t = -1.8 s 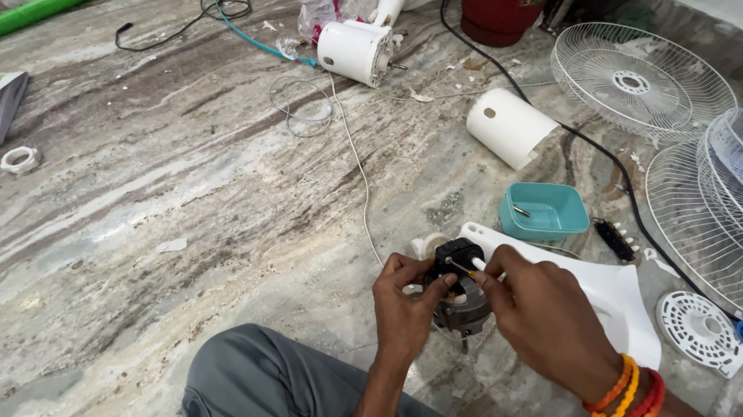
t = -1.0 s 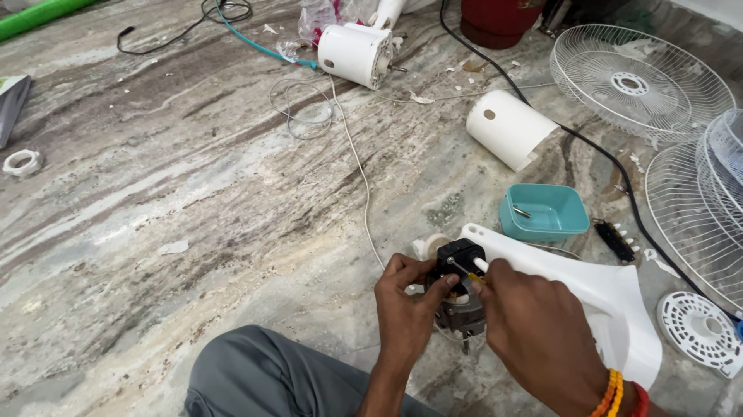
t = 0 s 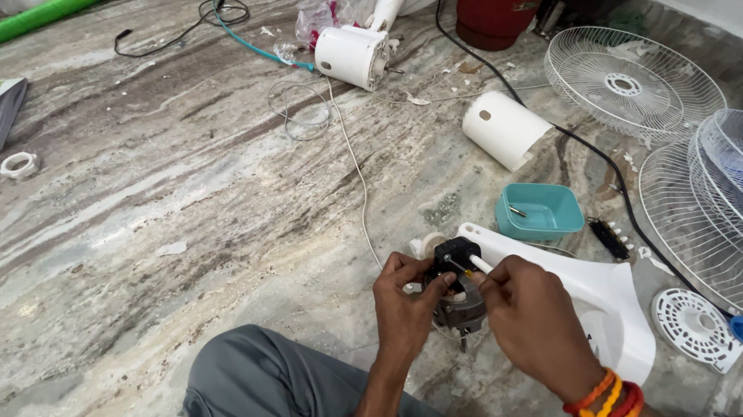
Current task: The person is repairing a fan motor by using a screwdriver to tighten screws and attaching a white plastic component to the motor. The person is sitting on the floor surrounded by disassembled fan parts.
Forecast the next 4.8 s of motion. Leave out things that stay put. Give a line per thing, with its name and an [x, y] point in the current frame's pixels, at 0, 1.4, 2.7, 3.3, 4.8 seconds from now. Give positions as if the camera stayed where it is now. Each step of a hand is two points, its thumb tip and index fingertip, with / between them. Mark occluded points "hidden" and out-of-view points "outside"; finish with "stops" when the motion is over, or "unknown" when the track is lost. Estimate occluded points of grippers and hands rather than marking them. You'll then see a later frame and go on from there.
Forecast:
right hand: [473, 277]/[491, 299] [498, 320]/[482, 291] [488, 297]/[492, 292] [483, 278]/[479, 287] [469, 277]/[482, 292]

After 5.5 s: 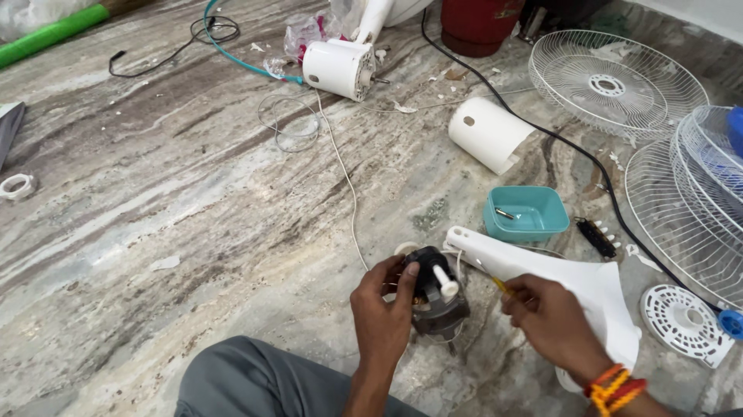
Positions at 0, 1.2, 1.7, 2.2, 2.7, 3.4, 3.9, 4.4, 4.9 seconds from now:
yellow-handled screwdriver: [499, 284] [485, 307] stops
left hand: [413, 266]/[403, 257] [415, 279]/[403, 256] [413, 283]/[400, 259] [415, 282]/[400, 259] [415, 285]/[400, 259] [414, 284]/[397, 264] [413, 283]/[394, 267] stops
right hand: [507, 302]/[501, 291] [504, 214]/[495, 205] [498, 219]/[495, 213] [498, 218]/[494, 213] [517, 201]/[509, 200] [518, 221]/[511, 212] [528, 242]/[519, 235] [517, 233]/[511, 226] [515, 236]/[504, 230]

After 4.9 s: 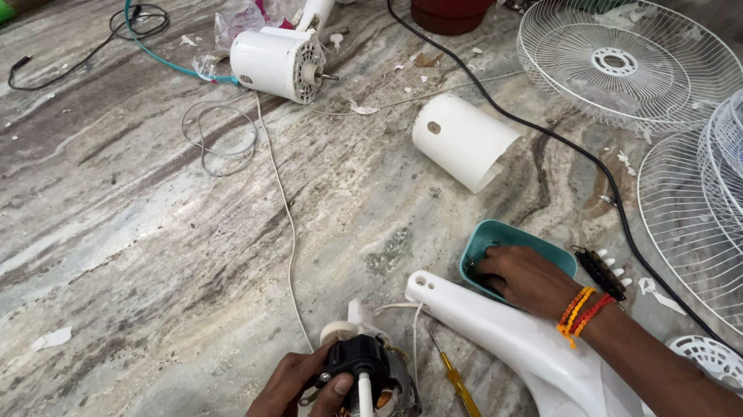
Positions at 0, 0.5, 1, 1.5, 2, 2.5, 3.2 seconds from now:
fan motor with black gearbox: [363, 375] [364, 377] [361, 373] [362, 374] [363, 376] [367, 382] [356, 402]
left hand: [346, 369]/[330, 339] [348, 368]/[330, 339] [342, 366]/[328, 338] [344, 367]/[328, 336] [343, 369]/[330, 336] [347, 374]/[333, 333] [340, 386]/[326, 339]
right hand: [493, 285]/[480, 275] [488, 291]/[481, 282] [513, 267]/[504, 261] [534, 263]/[531, 261] [530, 266]/[529, 269] [499, 272]/[492, 277] [391, 403]/[386, 388]

